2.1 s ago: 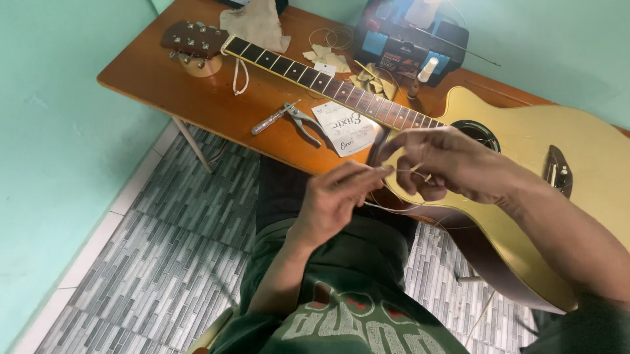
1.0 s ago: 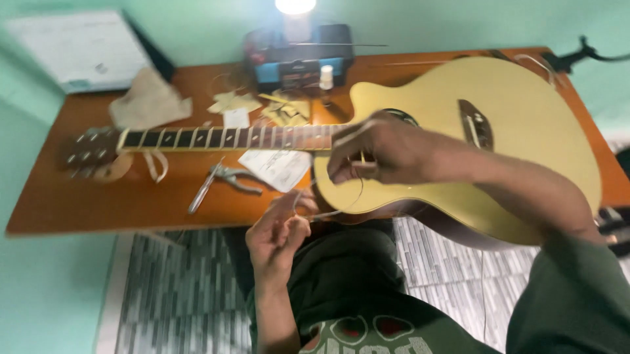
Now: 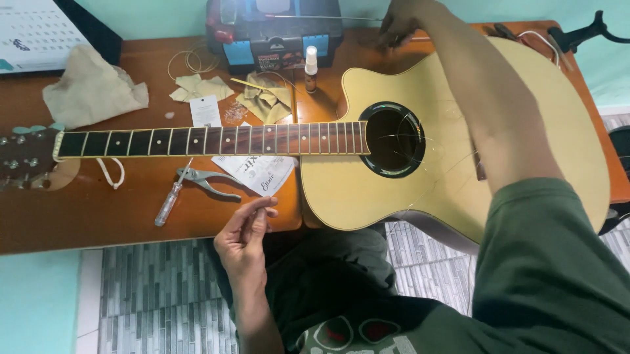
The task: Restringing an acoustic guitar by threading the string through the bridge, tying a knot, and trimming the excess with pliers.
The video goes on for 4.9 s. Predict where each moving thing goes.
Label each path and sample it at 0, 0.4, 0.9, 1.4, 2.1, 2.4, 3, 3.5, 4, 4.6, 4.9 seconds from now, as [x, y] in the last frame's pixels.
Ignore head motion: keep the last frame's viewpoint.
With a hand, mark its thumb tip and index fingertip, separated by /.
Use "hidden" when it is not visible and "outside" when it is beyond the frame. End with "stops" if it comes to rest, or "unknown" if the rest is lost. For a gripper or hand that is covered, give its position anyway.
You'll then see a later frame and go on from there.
clear-handled screwdriver: [173, 195] [173, 195] [173, 195] [176, 183] [548, 252] [556, 126] [457, 131] [434, 123] [432, 129] hidden hidden
thin metal guitar string: [372, 44] [365, 56] stops
thin metal guitar string: [404, 138] [404, 138] [404, 138] [404, 138] [404, 138] [404, 163] [405, 204] [406, 233] [409, 241] [407, 248] [404, 252]
left hand: [265, 213]/[268, 202] [297, 221]/[300, 209] [492, 221]/[502, 210] [184, 182]/[173, 177] [585, 290]/[583, 244] [563, 148]/[568, 128] [468, 134]/[481, 127] [448, 141]/[477, 129] [453, 139]/[459, 136] [455, 138]/[456, 136] [450, 147]/[459, 139]

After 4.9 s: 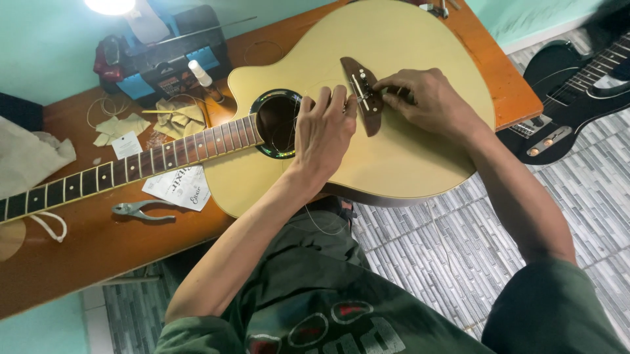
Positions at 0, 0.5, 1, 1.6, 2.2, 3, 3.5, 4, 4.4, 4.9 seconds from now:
clear-handled screwdriver: hidden hidden hidden [351, 155] [198, 188] [194, 186] [195, 187] [205, 203] stops
thin metal guitar string: [315, 218] [316, 221] [320, 227] [312, 178] [304, 128] stops
left hand: [346, 111]/[348, 101] [348, 121]/[348, 114] [355, 128]/[353, 119] [330, 177]/[337, 147] [195, 190]/[193, 181] [189, 194]/[187, 185] [189, 193]/[187, 184] [171, 210]/[170, 201] [326, 195]/[334, 187] [329, 175]/[335, 157]
right hand: [384, 97]/[375, 85] [381, 99]/[373, 86] [375, 97]/[374, 90] [374, 97]/[380, 87] [373, 83]/[377, 82] [206, 19]/[208, 13] [193, 16]/outside [379, 34]/[377, 23] [371, 105]/[371, 94] [365, 110]/[365, 102]

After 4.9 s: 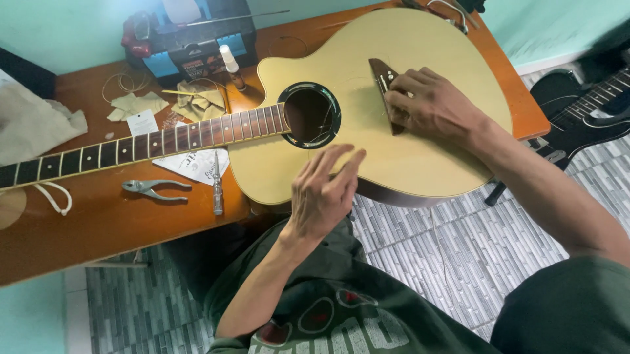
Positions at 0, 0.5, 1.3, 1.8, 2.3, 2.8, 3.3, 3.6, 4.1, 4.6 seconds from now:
thin metal guitar string: [327, 123] [327, 123] [355, 94] [331, 111] [237, 247] [225, 236] [295, 251] [256, 250] [200, 287] [248, 287]
left hand: [352, 167]/[361, 150] [378, 150]/[375, 129] [344, 129]/[343, 102] [344, 142]/[353, 126] [168, 318]/[202, 323] [223, 288]/[255, 292] [249, 316]/[257, 331] [211, 313]/[221, 332] outside outside
right hand: [389, 110]/[391, 102] [397, 107]/[403, 97] [417, 83]/[411, 95] [415, 118]/[368, 133] [415, 46]/[396, 26] [336, 70]/[316, 75] unknown

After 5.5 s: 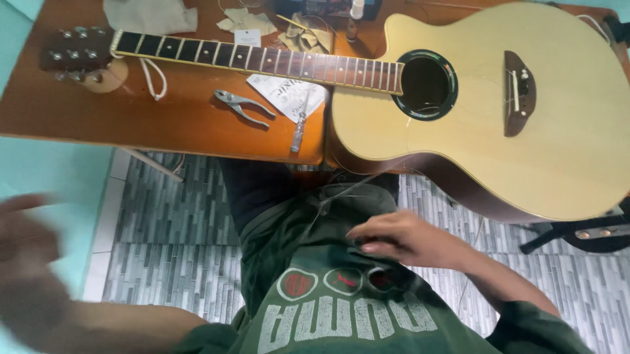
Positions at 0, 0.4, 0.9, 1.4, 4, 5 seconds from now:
thin metal guitar string: [325, 206] [317, 203] [302, 198] [322, 190] [224, 206] [322, 191]
left hand: [15, 216]/[48, 203] [307, 187]/[309, 172] [242, 216]/[256, 227] [255, 164]/[275, 147] outside [331, 226]/[314, 197]
right hand: [364, 250]/[348, 238] [361, 220]/[372, 145] [411, 176]/[391, 173] [400, 195]/[393, 187] [320, 242]/[305, 186] [324, 221]/[327, 214]

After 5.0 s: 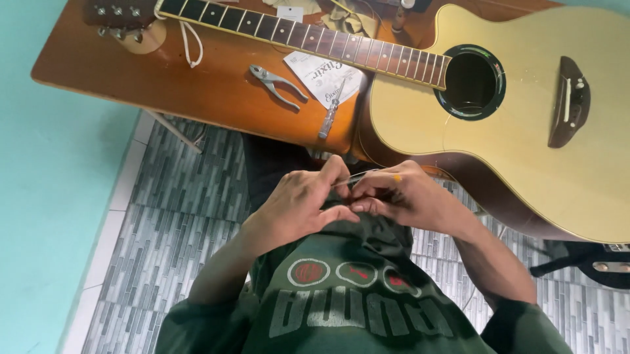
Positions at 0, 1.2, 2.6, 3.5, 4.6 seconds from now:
thin metal guitar string: [349, 181] [369, 138] [381, 167] [374, 168] [353, 190]
left hand: [353, 217]/[341, 186] [351, 142]/[362, 139] [359, 152]/[368, 145] [334, 143]/[349, 152] [326, 154]/[346, 167]
right hand: [349, 212]/[352, 205] [406, 143]/[430, 93] [413, 183]/[412, 182] [446, 144]/[419, 154] [373, 187]/[368, 182]

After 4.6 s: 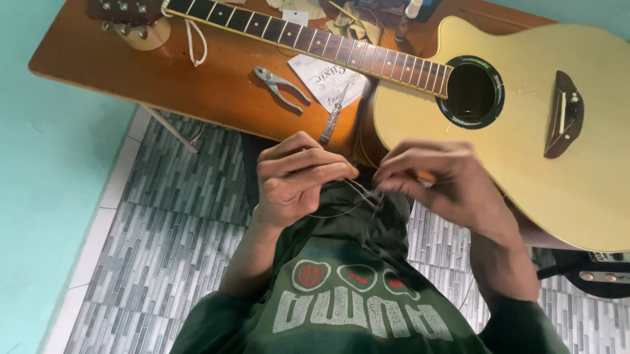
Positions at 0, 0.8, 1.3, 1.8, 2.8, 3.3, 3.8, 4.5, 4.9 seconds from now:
thin metal guitar string: [359, 194] [367, 181] [368, 179] [367, 177] [373, 171] [368, 163] [363, 166] stops
left hand: [335, 157]/[354, 170] [347, 156]/[355, 167] [353, 154]/[361, 160] [349, 164]/[371, 155] [375, 170]/[373, 176] [366, 162]/[361, 177] [362, 154]/[356, 151] [362, 165]/[351, 164] [366, 180]/[352, 184]
right hand: [379, 191]/[374, 186] [405, 165]/[388, 172] [388, 175]/[385, 174] [380, 179]/[384, 179] [377, 172]/[369, 151] [376, 164]/[373, 145] [373, 163]/[370, 145] [374, 164]/[373, 143] [368, 172]/[368, 151]

